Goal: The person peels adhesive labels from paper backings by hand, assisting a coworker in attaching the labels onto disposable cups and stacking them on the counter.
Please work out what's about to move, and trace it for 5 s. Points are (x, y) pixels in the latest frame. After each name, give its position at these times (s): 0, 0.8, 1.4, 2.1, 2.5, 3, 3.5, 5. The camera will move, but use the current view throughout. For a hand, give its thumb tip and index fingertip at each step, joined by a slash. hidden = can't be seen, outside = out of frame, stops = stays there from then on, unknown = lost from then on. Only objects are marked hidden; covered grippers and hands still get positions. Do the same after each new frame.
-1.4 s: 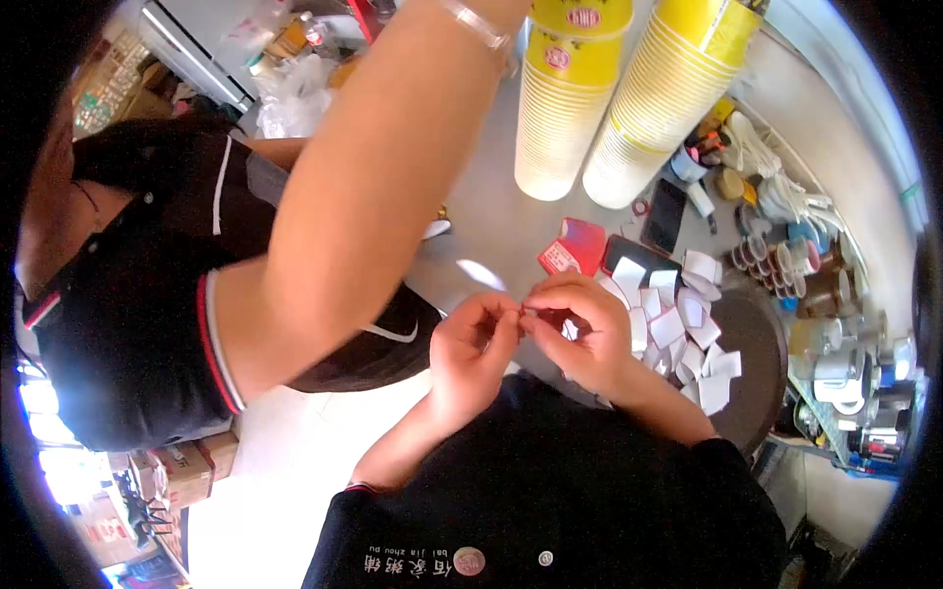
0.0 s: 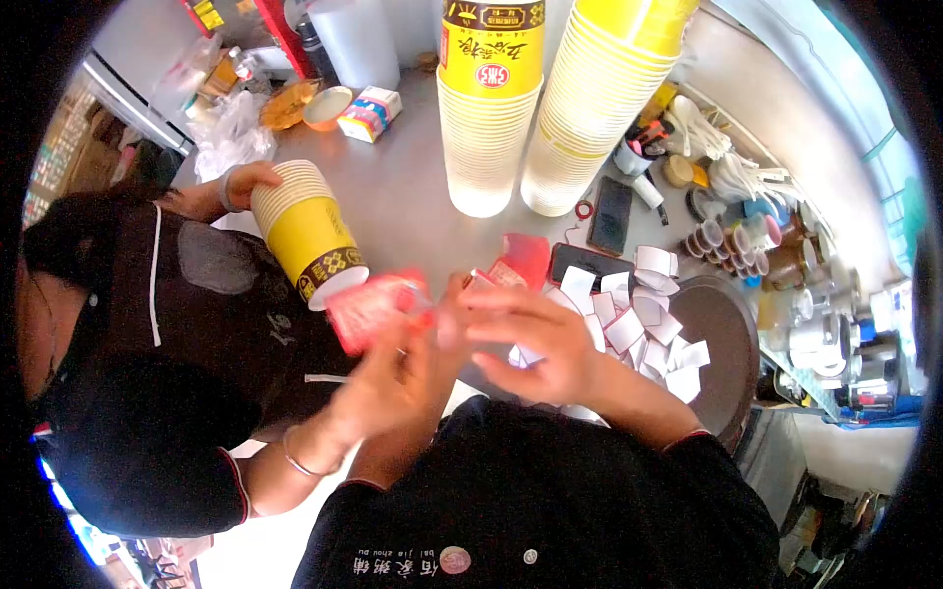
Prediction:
red adhesive label: (376, 309) (281, 261) (281, 261) (281, 261) (281, 261) hidden hidden hidden
red adhesive label: (480, 283) (494, 314) (435, 342) (511, 257) (449, 314) (441, 301) (424, 308) (308, 274)
red adhesive label: hidden hidden hidden hidden hidden (475, 321) (463, 343) (477, 327)
left hand: (478, 313)/(471, 301) (479, 364)/(485, 358) (475, 367)/(479, 362) (507, 374)/(506, 371) (496, 284)/(481, 272) (476, 310)/(467, 295) (453, 365)/(453, 352) (460, 369)/(465, 363)
right hand: (485, 352)/(479, 325) (509, 301)/(510, 301) (483, 376)/(479, 354) (563, 273)/(558, 261) (502, 326)/(502, 317) (487, 319)/(491, 306) (483, 323)/(478, 315) (481, 332)/(478, 319)

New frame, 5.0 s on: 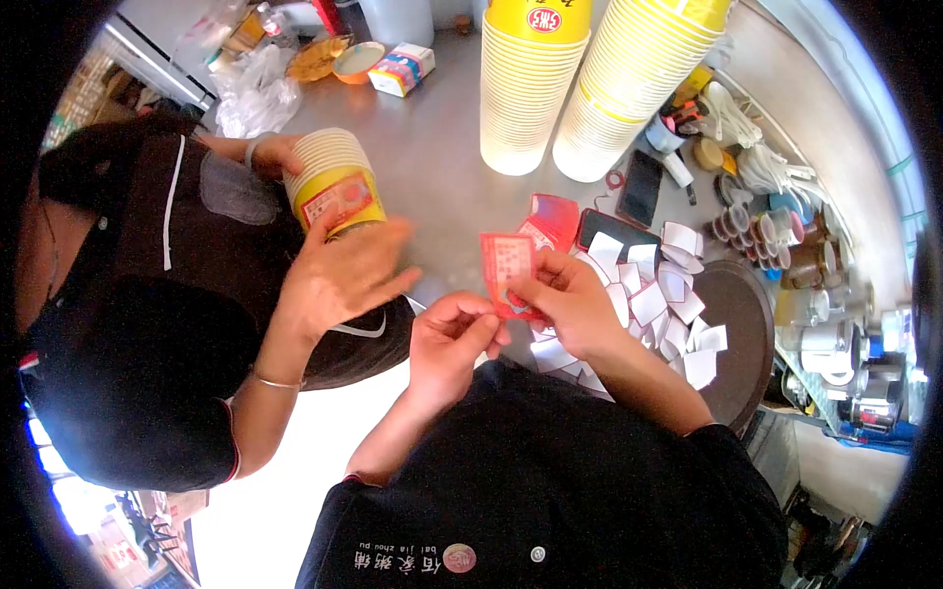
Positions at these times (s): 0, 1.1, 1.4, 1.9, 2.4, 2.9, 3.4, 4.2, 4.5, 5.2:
red adhesive label: (510, 274) (581, 228) (586, 232) (538, 232) (504, 241) (486, 246) (474, 247) (306, 202) stops
red adhesive label: hidden hidden (520, 248) (498, 279) (510, 292) (513, 293) (512, 295) (518, 298) (531, 284) (500, 312)
left hand: (489, 317)/(495, 311) (534, 270)/(515, 255) (531, 260)/(500, 224) (510, 294)/(483, 252) (517, 317)/(482, 267) (518, 315)/(496, 276) (518, 317)/(504, 292) (512, 331)/(510, 318) (487, 334)/(495, 320) (487, 336)/(491, 336)
right hand: (514, 280)/(511, 268) (623, 242)/(618, 232) (626, 254)/(626, 246) (586, 260)/(588, 249) (555, 273)/(558, 262) (541, 279)/(544, 270) (528, 280)/(529, 269) (520, 296)/(529, 249) (531, 288)/(537, 244) (519, 313)/(531, 268)

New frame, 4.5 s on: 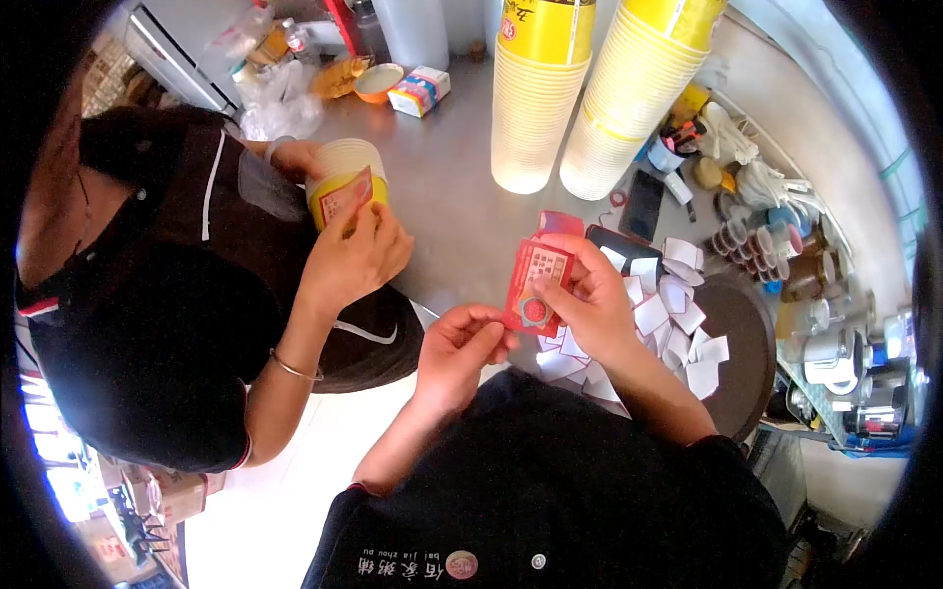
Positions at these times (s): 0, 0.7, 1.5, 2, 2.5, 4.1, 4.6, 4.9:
red adhesive label: (538, 287) (509, 313) (603, 222) (579, 233) (521, 238) (473, 247) (334, 192) (334, 192)
red adhesive label: hidden hidden hidden (509, 267) (501, 299) (519, 307) (535, 288) (534, 289)
left hand: (497, 327)/(505, 315) (497, 328)/(501, 328) (539, 303)/(530, 301) (519, 276)/(494, 243) (510, 315)/(488, 277) (516, 314)/(513, 297) (507, 340)/(510, 331) (497, 341)/(501, 330)
right hand: (538, 283)/(544, 245) (527, 306)/(538, 264) (643, 241)/(640, 231) (620, 253)/(621, 241) (568, 261)/(571, 245) (536, 292)/(536, 272) (535, 294)/(545, 245) (538, 292)/(547, 240)

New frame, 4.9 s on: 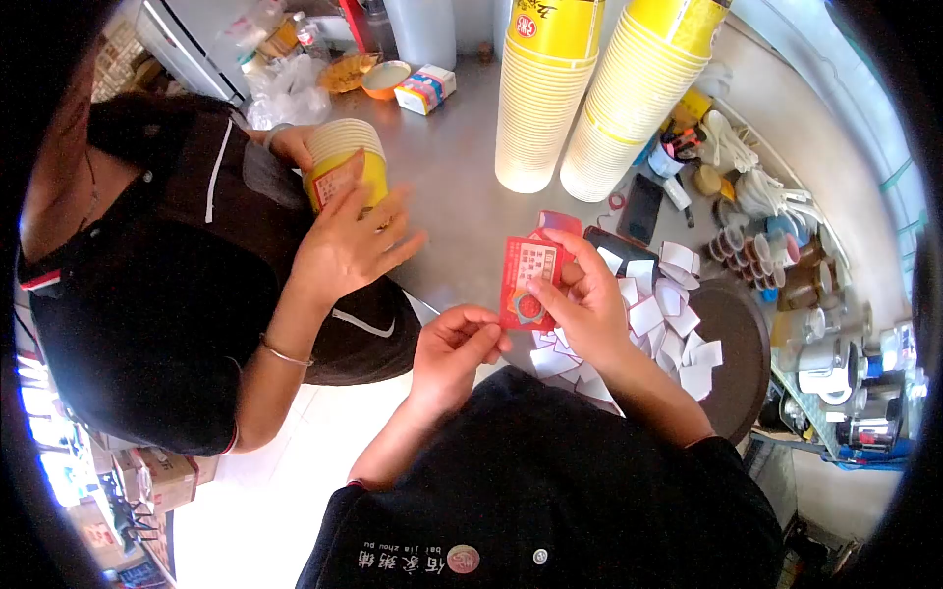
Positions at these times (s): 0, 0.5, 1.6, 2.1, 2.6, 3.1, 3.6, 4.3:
red adhesive label: (530, 283) (503, 324) (644, 238) (624, 261) (501, 254) (325, 174) stops
red adhesive label: hidden hidden hidden (541, 246) (525, 258) (497, 280) (531, 272) (537, 285)
left hand: (492, 331)/(496, 321) (489, 329)/(491, 328) (532, 311)/(532, 309) (544, 259)/(524, 231) (490, 266)/(505, 262) (519, 306)/(499, 254) (494, 314)/(502, 306) (499, 324)/(503, 315)
right hand: (534, 284)/(545, 234) (509, 343)/(507, 322) (669, 261)/(668, 256) (653, 271)/(651, 266) (556, 285)/(557, 270) (523, 283)/(535, 253) (536, 268)/(534, 250) (538, 281)/(534, 263)

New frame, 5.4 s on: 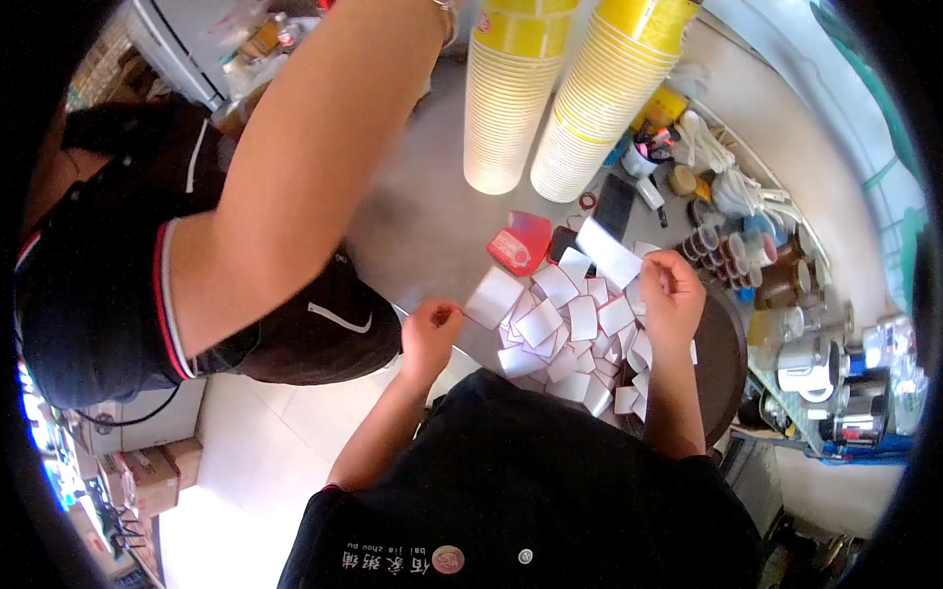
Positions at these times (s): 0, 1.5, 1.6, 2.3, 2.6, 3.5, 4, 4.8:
red adhesive label: (609, 252) (380, 308) (305, 170) (305, 170) (305, 170) (305, 170) (305, 170) hidden
red adhesive label: hidden (483, 246) (476, 251) (501, 265) (478, 280) (557, 223) (481, 236) (437, 243)
red adhesive label: hidden hidden hidden hidden hidden hidden (496, 247) (458, 293)
white backing paper: (492, 297) (531, 279) (531, 279) hidden hidden hidden hidden hidden
left hand: (459, 312)/(456, 309) (474, 286)/(461, 243) (480, 277)/(445, 228) (453, 304)/(462, 298) (451, 307)/(457, 305) (491, 317)/(492, 320) (498, 263)/(477, 240) (459, 305)/(435, 268)
right hand: (641, 267)/(645, 263) (437, 349)/(430, 323) (449, 333)/(441, 307) (494, 266)/(510, 221) (478, 278)/(498, 234) (585, 241)/(586, 232) (531, 262)/(527, 252) (491, 269)/(488, 259)

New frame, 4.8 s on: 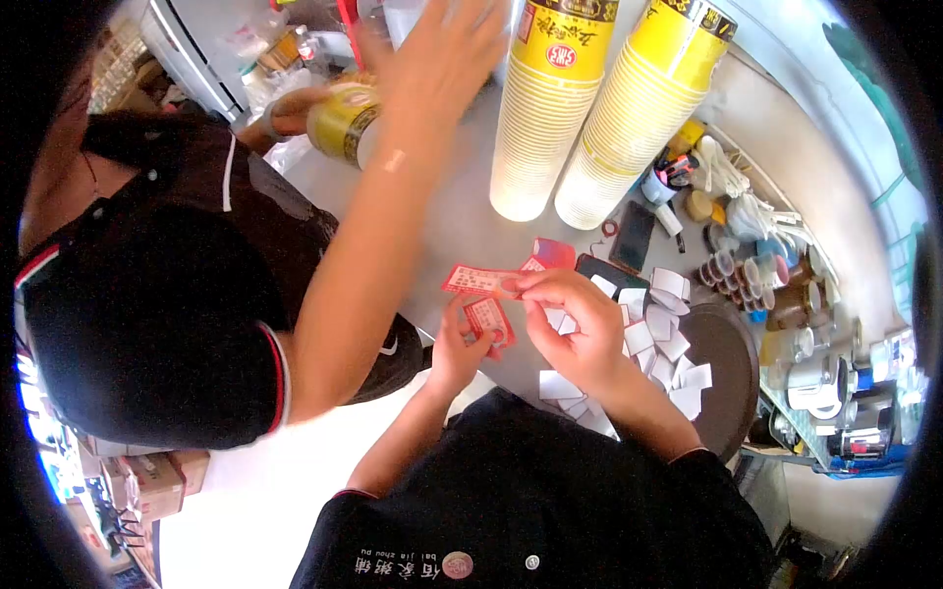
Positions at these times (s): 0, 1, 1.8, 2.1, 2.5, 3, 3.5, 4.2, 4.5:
red adhesive label: (486, 281) (456, 280) (351, 207) (351, 207) (351, 207) (351, 207) hidden hidden hidden
red adhesive label: (488, 321) (499, 333) (524, 324) (485, 349) (458, 332) (611, 264) (580, 272) (495, 282) (479, 294)
red adhesive label: hidden hidden hidden hidden hidden hidden (506, 287) (501, 336) (503, 336)
left hand: (489, 333)/(465, 296) (490, 324)/(493, 314) (479, 352)/(486, 347) (480, 356)/(486, 353) (492, 359)/(492, 357) (520, 330)/(516, 326) (510, 298)/(487, 269) (512, 343)/(498, 326) (508, 349)/(496, 327)
right hand: (533, 305)/(532, 296) (518, 320)/(518, 296) (526, 318)/(530, 283) (510, 332)/(522, 292) (507, 363)/(508, 350) (629, 278)/(631, 269) (606, 286)/(606, 274) (540, 309)/(545, 299) (526, 322)/(532, 312)

